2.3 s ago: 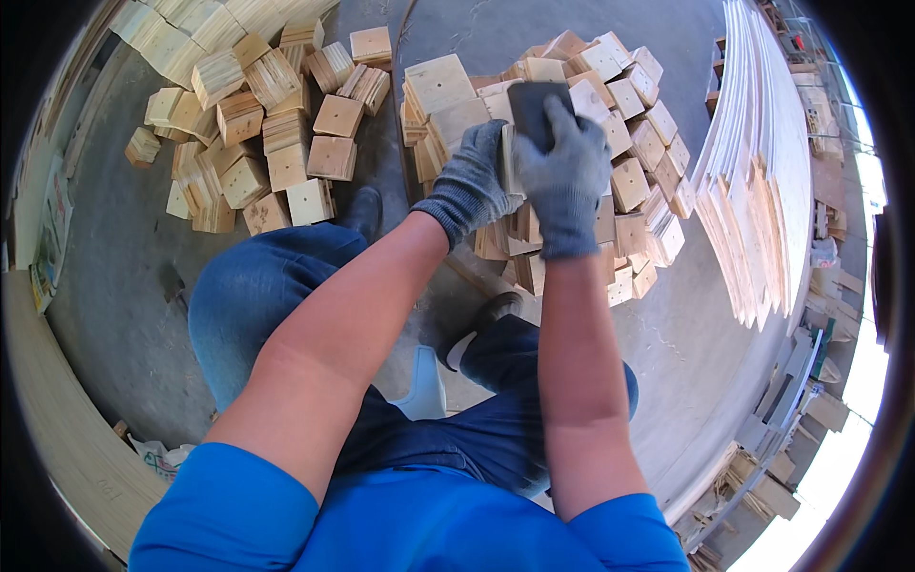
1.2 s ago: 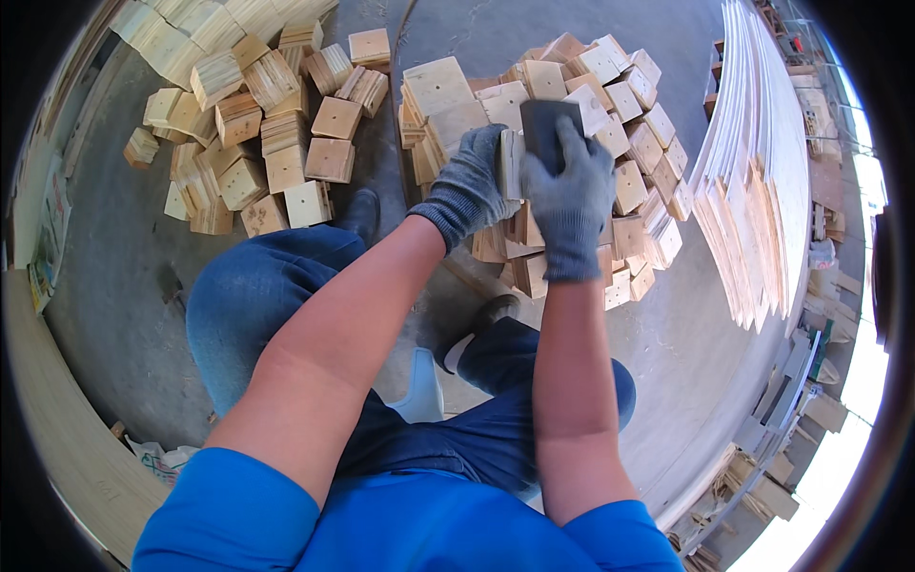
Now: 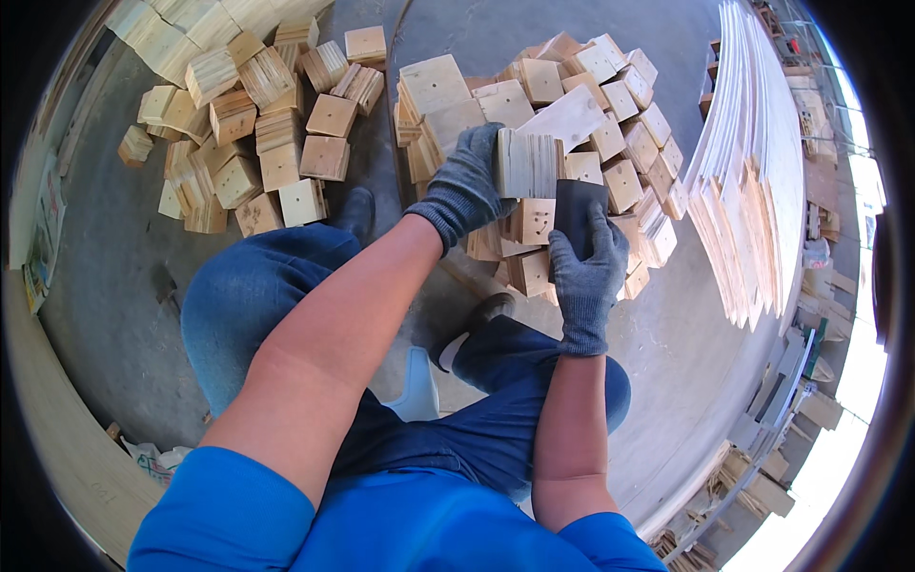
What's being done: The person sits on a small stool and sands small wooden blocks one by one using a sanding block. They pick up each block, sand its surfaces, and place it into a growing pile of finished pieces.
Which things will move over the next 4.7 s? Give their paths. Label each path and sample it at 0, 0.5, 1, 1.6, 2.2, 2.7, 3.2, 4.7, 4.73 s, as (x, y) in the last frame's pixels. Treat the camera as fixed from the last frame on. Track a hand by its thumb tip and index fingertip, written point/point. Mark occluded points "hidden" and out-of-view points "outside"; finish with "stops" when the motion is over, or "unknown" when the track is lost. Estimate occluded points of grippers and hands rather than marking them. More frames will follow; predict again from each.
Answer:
black sanding block: (580, 214) (570, 108) (580, 218) (568, 106) (593, 252) (605, 241) (609, 243) (601, 239) (600, 239)
layered plywood block: (529, 164) (529, 165) (528, 165) (528, 162) (529, 164) (518, 158) (518, 158) (507, 151) (508, 151)
left hand: (515, 199)/(502, 129) (518, 186)/(506, 135) (517, 196)/(504, 132) (515, 188)/(507, 136) (518, 191)/(510, 136) (505, 197)/(488, 104) (502, 194)/(501, 115) (478, 191)/(480, 102) (478, 191)/(482, 102)
right hand: (558, 231)/(594, 205) (557, 128)/(583, 101) (554, 237)/(591, 212) (554, 127)/(584, 101) (579, 276)/(608, 242) (591, 264)/(619, 233) (596, 270)/(623, 238) (588, 265)/(615, 235) (587, 264)/(614, 234)

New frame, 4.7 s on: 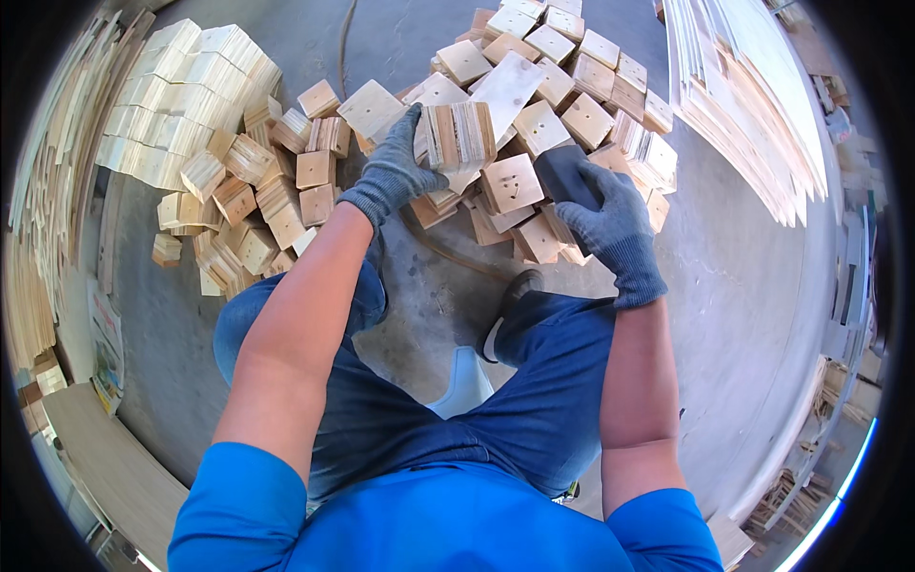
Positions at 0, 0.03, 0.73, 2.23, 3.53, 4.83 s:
black sanding block: (568, 177) (567, 177) (538, 166) (459, 92) (521, 174) (605, 198)
left hand: (445, 182)/(417, 105) (446, 182)/(418, 104) (474, 179)/(449, 132) (475, 167)/(457, 134) (479, 179)/(450, 129) (473, 185)/(433, 122)
right hand: (562, 207)/(584, 168) (560, 206)/(583, 167) (531, 202)/(557, 156) (455, 121)/(470, 82) (509, 201)/(537, 160) (596, 211)/(617, 181)

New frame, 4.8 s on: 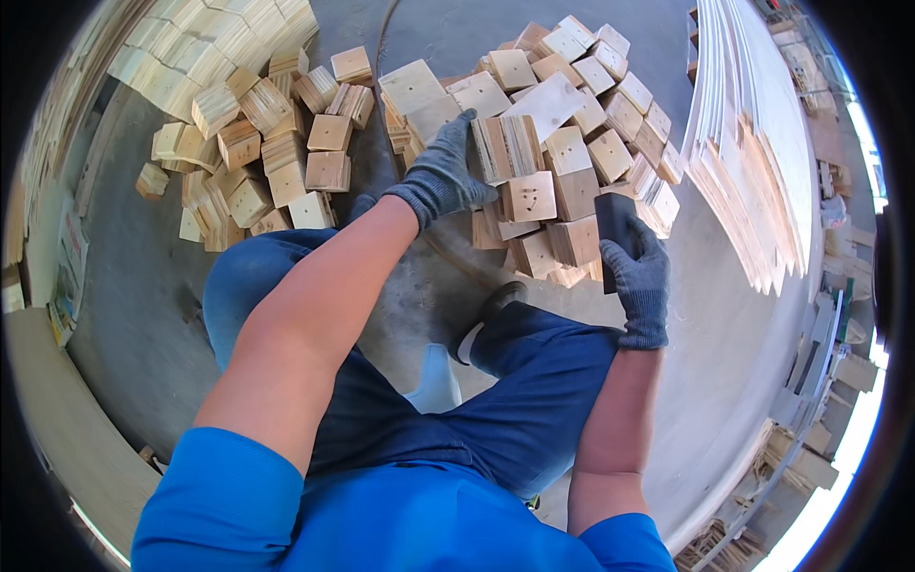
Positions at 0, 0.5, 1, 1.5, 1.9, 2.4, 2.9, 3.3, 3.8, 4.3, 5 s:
black sanding block: (618, 232) (608, 214) (611, 217) (602, 212) (596, 211) (607, 206) (596, 186) (589, 200) stops
layered plywood block: (506, 149) (518, 146) (525, 124) (529, 142) (519, 142) (517, 143) (517, 143) (517, 143) (522, 134) (580, 138) (605, 336)
left hand: (494, 188)/(470, 118) (492, 179)/(473, 105) (485, 171)/(498, 113) (490, 204)/(497, 130) (496, 185)/(465, 108) (469, 158)/(451, 94) (442, 129)/(435, 81) (483, 93)/(474, 56) (483, 98)/(480, 62) (481, 105)/(478, 68) (475, 118)/(475, 86)
right hand: (605, 241)/(629, 218) (597, 236)/(624, 210) (601, 238)/(627, 214) (592, 233)/(618, 207) (587, 231)/(613, 205) (597, 223)/(621, 200) (582, 203)/(618, 177) (578, 185)/(621, 165) (486, 161)/(550, 114) (532, 150)/(578, 131) (605, 328)/(604, 337)

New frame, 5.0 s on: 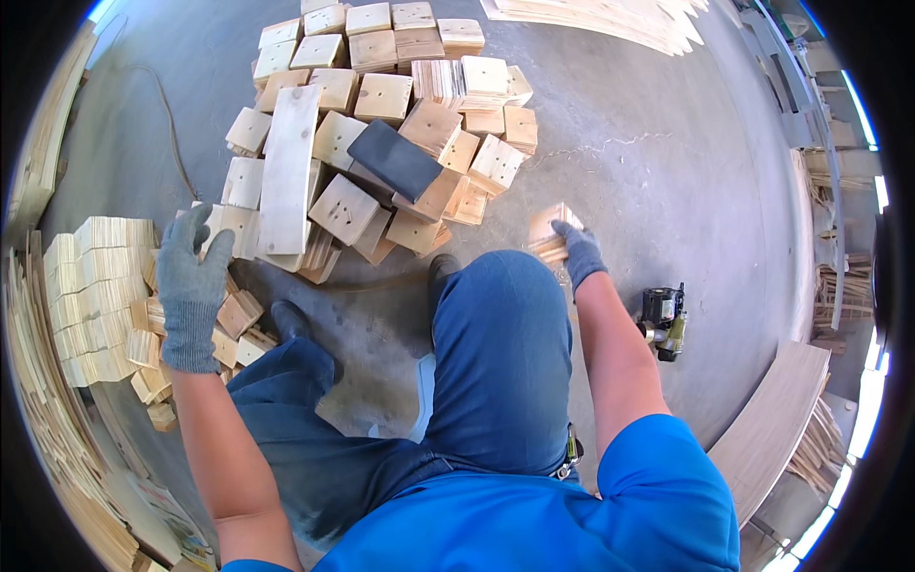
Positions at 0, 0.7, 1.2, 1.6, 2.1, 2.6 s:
layered plywood block: (553, 233) (554, 190) (529, 188) (530, 179) stops
left hand: (222, 233)/(206, 208) (235, 247)/(223, 220) (246, 259)/(233, 228) (255, 255)/(247, 222) (264, 241)/(259, 212) (270, 229)/(267, 207)
right hand: (552, 222)/(564, 227) (544, 184)/(577, 181) (542, 189)/(537, 207) (538, 190)/(538, 197) (530, 266)/(527, 267) (530, 160)/(530, 140)

